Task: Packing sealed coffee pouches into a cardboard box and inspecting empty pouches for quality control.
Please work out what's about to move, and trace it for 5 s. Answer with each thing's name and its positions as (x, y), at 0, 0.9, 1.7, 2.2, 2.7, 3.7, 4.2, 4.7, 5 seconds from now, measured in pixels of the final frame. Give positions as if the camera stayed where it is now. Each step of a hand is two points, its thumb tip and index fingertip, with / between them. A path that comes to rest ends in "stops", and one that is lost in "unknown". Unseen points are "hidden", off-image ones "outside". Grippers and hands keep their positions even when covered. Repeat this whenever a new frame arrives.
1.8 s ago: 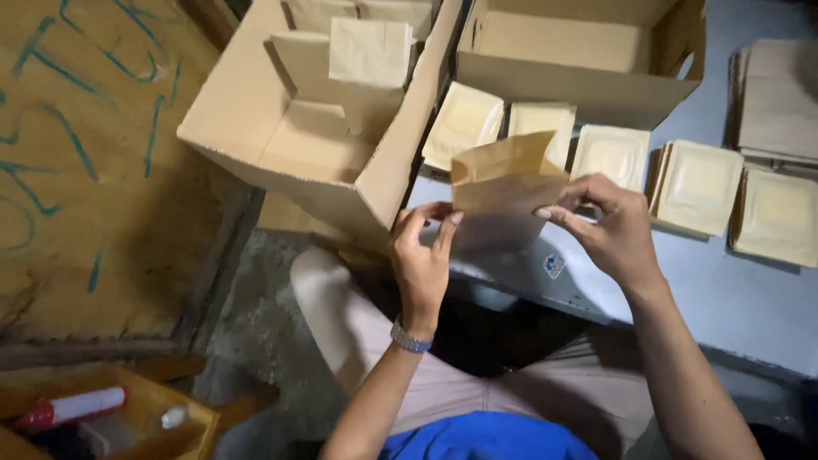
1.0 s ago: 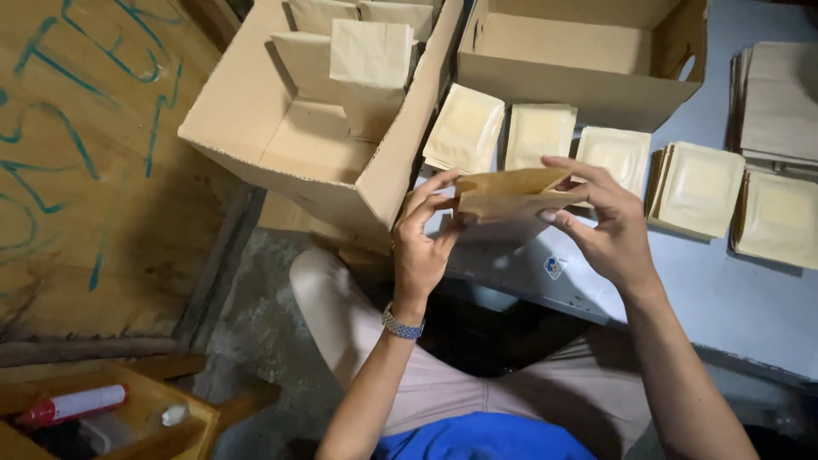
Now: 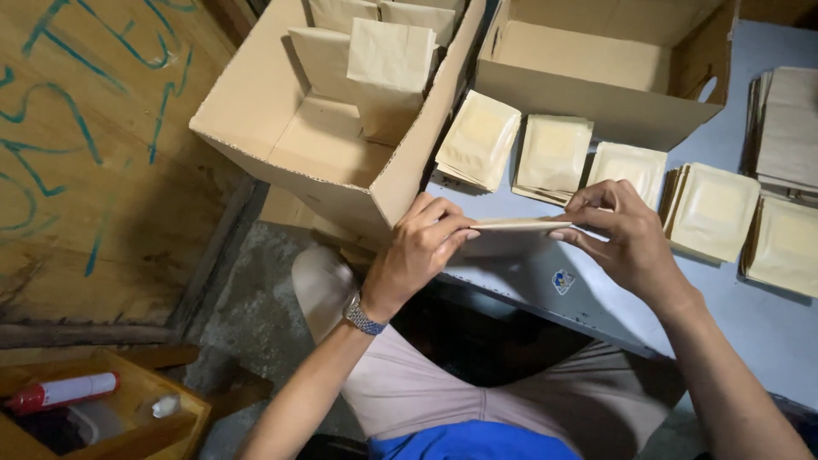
brown paper bag: (511, 235) (283, 79) (314, 83) (317, 83) (318, 105) stops
brown paper bag: (389, 80) (389, 80) (389, 80) (389, 80) (372, 95) (384, 91) (379, 94) (380, 100) (382, 106)
left hand: (473, 236)/(475, 220) (221, 45)/(204, 46) (252, 44)/(263, 45) (253, 45)/(271, 30) (338, 94)/(354, 69) (324, 55)/(355, 28) (327, 59)/(359, 46) (345, 84)/(335, 89) (336, 87)/(374, 81)
right hand: (556, 237)/(556, 221) (328, 52)/(330, 48) (345, 49)/(347, 55) (347, 6)/(334, 21) (395, 91)/(383, 81) (406, 79)/(401, 64) (404, 37)/(394, 48) (410, 86)/(396, 84) (420, 80)/(418, 98)

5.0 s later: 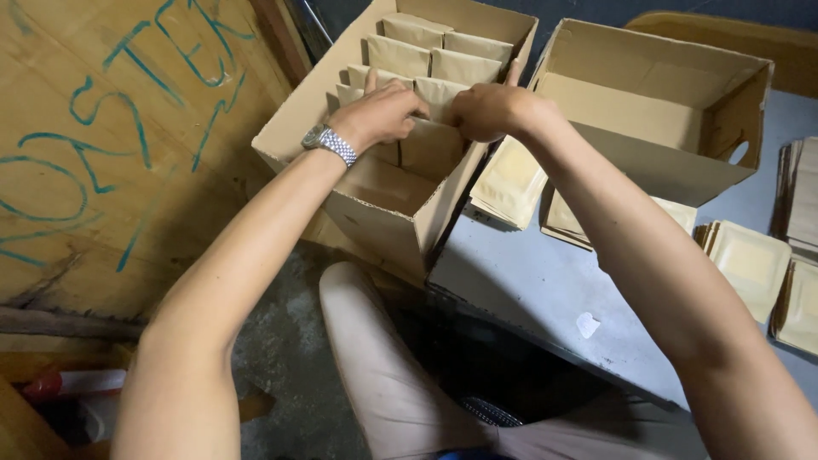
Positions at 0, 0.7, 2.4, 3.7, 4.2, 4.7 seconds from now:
brown paper bag: hidden hidden outside (564, 305) stops
bunch of tan coffee pouches: (507, 183) (507, 183) (507, 183) (511, 180) (516, 174) (555, 247)
left hand: (396, 121)/(430, 118) (422, 86)/(478, 54) (484, 299)/(501, 294) (511, 227)/(504, 234) (502, 231)/(497, 237) (500, 272)/(515, 275)
right hand: (475, 122)/(470, 137) (684, 79)/(671, 68) outside (516, 166)/(525, 141) (524, 166)/(538, 158) (572, 266)/(579, 220)

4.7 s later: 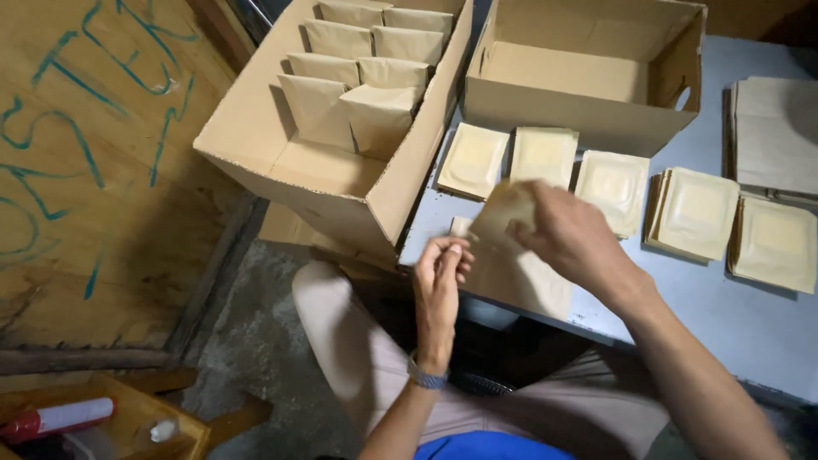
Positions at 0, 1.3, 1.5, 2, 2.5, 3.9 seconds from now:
bunch of tan coffee pouches: (504, 215) (483, 241) (483, 242) (481, 244) (641, 277) (691, 307)
left hand: (453, 247)/(469, 248) (451, 215)/(480, 236) (451, 215)/(479, 235) (455, 221)/(460, 218) (547, 334)/(541, 263) (461, 273)/(436, 219)
right hand: (522, 231)/(524, 185) (502, 266)/(502, 249) (506, 263)/(504, 249) (514, 267)/(512, 242) (650, 289)/(685, 260) (571, 260)/(596, 243)

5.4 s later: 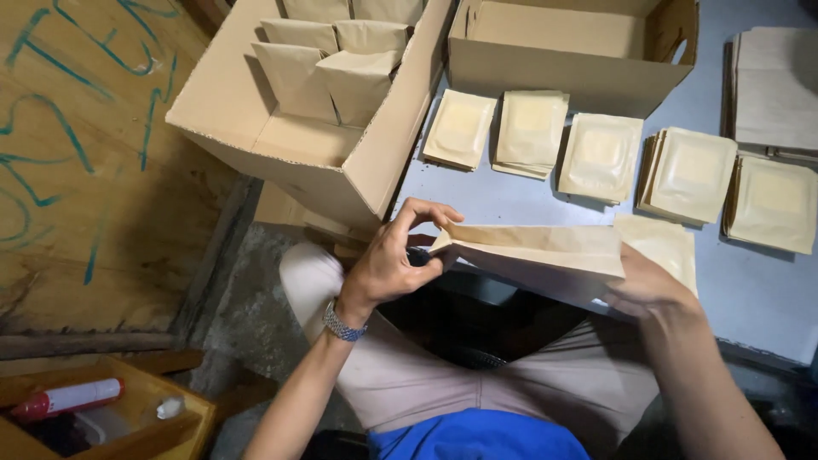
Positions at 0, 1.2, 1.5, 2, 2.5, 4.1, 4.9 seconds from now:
brown paper bag: (530, 253) (517, 235) (474, 211) (451, 218) (429, 224) (459, 226) (492, 215)
bunch of tan coffee pouches: (658, 252) (658, 252) (658, 252) (663, 273) (634, 265) (536, 304) (561, 276)
left hand: (443, 258)/(441, 225) (454, 225)/(467, 205) (429, 210)/(455, 180) (403, 224)/(423, 193) (386, 247)/(393, 215) (433, 267)/(431, 242) (448, 236)/(442, 212)
right hand: (592, 267)/(545, 236) (555, 283)/(540, 261) (642, 255)/(630, 240) (646, 275)/(691, 274) (619, 274)/(668, 247) (542, 271)/(525, 237) (555, 248)/(562, 264)

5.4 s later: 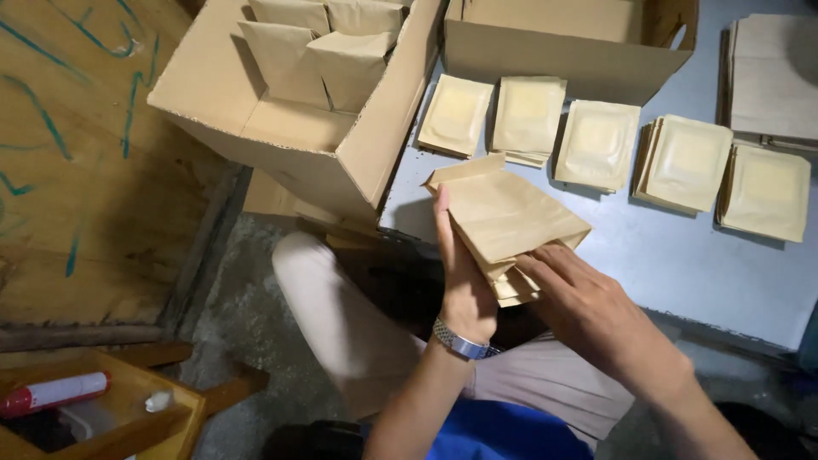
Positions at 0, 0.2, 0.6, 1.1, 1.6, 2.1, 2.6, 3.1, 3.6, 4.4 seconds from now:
brown paper bag: (506, 215) (505, 221) (522, 224) (528, 219) (525, 196) (545, 195) (564, 160) (566, 170) (569, 157) (545, 185)
bunch of tan coffee pouches: (515, 281) (512, 287) (538, 285) (540, 249) (541, 215) (554, 216) hidden hidden hidden hidden
left hand: (443, 197)/(473, 173) (442, 218)/(448, 186) (444, 204)/(511, 185) (489, 207)/(563, 187) (491, 244)/(486, 227) (496, 202)/(487, 192) (495, 168)/(490, 159) (467, 182)/(465, 168) (506, 179)/(508, 158) (503, 206)/(488, 192)
right hand: (526, 298)/(514, 271) (529, 312)/(503, 279) (544, 288)/(514, 271) (551, 248)/(565, 257) (557, 184)/(516, 167) (653, 157)/(651, 143) (606, 171)/(620, 175) (617, 165)/(627, 166) (616, 167)/(627, 166) (585, 207)/(599, 200)

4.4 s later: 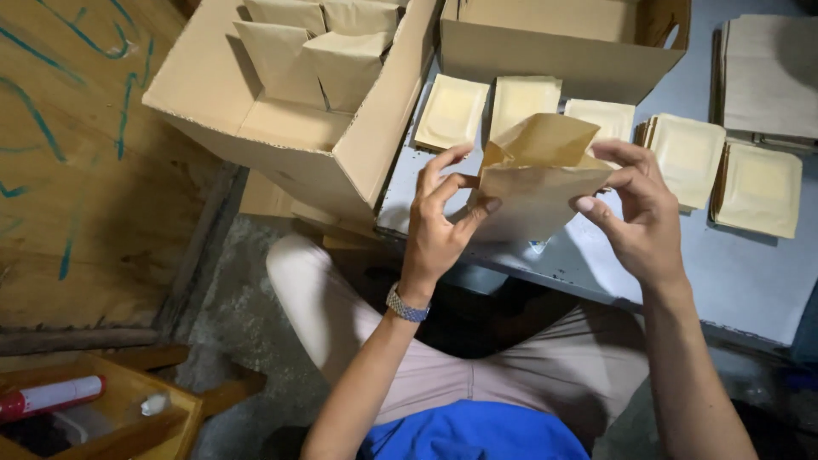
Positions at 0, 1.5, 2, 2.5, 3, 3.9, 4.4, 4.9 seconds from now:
brown paper bag: (539, 181) (526, 182) (527, 181) (522, 199) (529, 189) (534, 190) (535, 194) (530, 202)
left hand: (498, 202)/(483, 189) (468, 202)/(475, 191) (468, 208)/(477, 193) (473, 187)/(477, 166) (475, 207)/(460, 183) (493, 191)/(474, 174) (501, 212)/(504, 192) (499, 218)/(500, 190)
right hand: (579, 204)/(593, 196) (556, 221)/(551, 200) (550, 217)/(545, 197) (566, 191)/(562, 176) (612, 229)/(589, 198) (574, 173)/(611, 176) (577, 200)/(574, 188) (570, 207)/(571, 191)

